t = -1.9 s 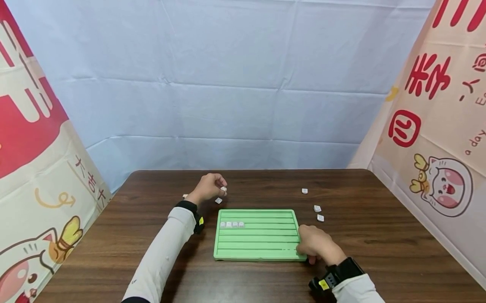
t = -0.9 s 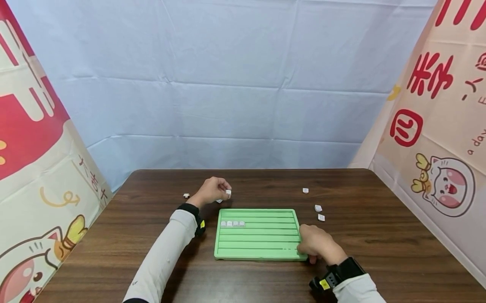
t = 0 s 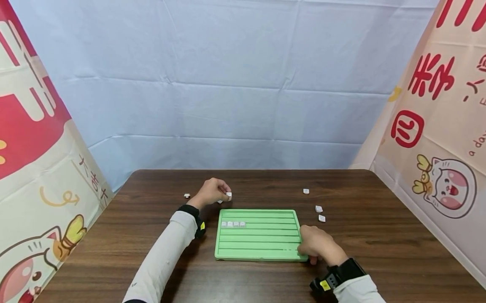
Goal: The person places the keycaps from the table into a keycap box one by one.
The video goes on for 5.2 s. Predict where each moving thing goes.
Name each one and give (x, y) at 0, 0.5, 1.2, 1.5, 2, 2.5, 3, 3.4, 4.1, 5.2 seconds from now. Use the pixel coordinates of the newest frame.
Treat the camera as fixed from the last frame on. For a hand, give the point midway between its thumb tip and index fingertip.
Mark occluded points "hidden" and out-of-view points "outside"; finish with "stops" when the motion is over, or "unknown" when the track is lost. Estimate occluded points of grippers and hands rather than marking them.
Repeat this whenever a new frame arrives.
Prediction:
white keycap: (229, 194) (233, 201) (241, 207) (244, 210) (248, 216) (248, 219) (249, 221) stops
left hand: (236, 196) (240, 202) (247, 210) (251, 213) (255, 218) (255, 221) stops

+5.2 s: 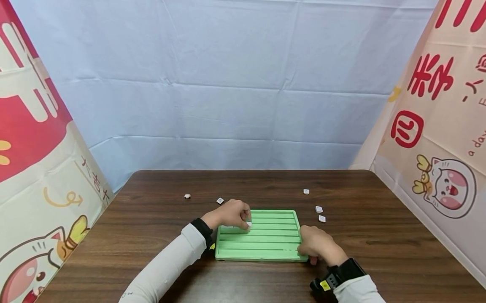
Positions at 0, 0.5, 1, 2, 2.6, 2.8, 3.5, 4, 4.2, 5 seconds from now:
left hand: (255, 224) (253, 214) (250, 213) (227, 204) (211, 198) (207, 197) (199, 198) (197, 196) (196, 193) (196, 198)

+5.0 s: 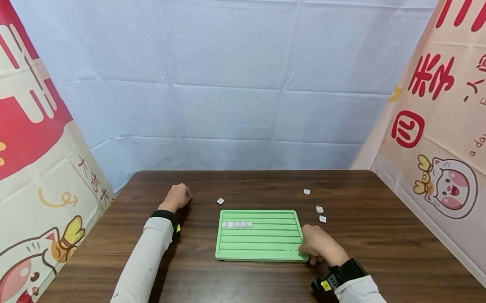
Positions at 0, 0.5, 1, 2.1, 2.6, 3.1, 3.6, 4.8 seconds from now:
left hand: (195, 198) (195, 196) (197, 197) (200, 197) (201, 194) (202, 195) stops

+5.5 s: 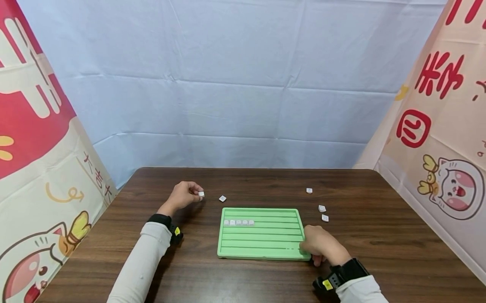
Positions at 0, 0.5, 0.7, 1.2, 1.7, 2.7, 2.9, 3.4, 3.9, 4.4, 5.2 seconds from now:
white keycap: (201, 194) (204, 196) (207, 196) (214, 198) (221, 202) (238, 210) (242, 210) (249, 213) (254, 216) (257, 219) (258, 221)
left hand: (207, 196) (210, 197) (213, 198) (219, 200) (227, 203) (243, 211) (247, 212) (254, 215) (260, 218) (263, 221) (263, 223)

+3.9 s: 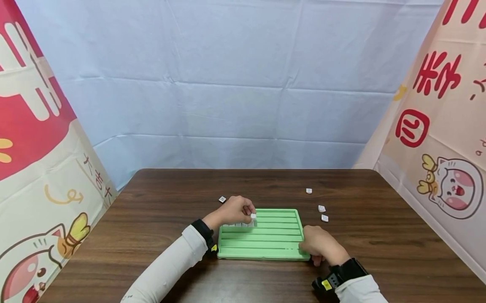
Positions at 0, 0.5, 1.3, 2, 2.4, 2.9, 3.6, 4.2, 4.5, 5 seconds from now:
left hand: (259, 218) (263, 221) (263, 224) (263, 226) (263, 226) (263, 226) (263, 226) (263, 220) (261, 215) (250, 208)

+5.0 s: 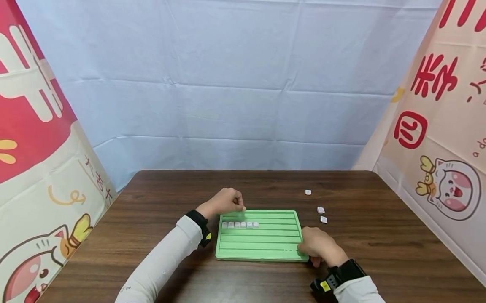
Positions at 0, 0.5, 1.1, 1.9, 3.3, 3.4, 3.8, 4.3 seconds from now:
left hand: (249, 209) (239, 203) (235, 200) (235, 202) (232, 203) (232, 202) (229, 197) (230, 197)

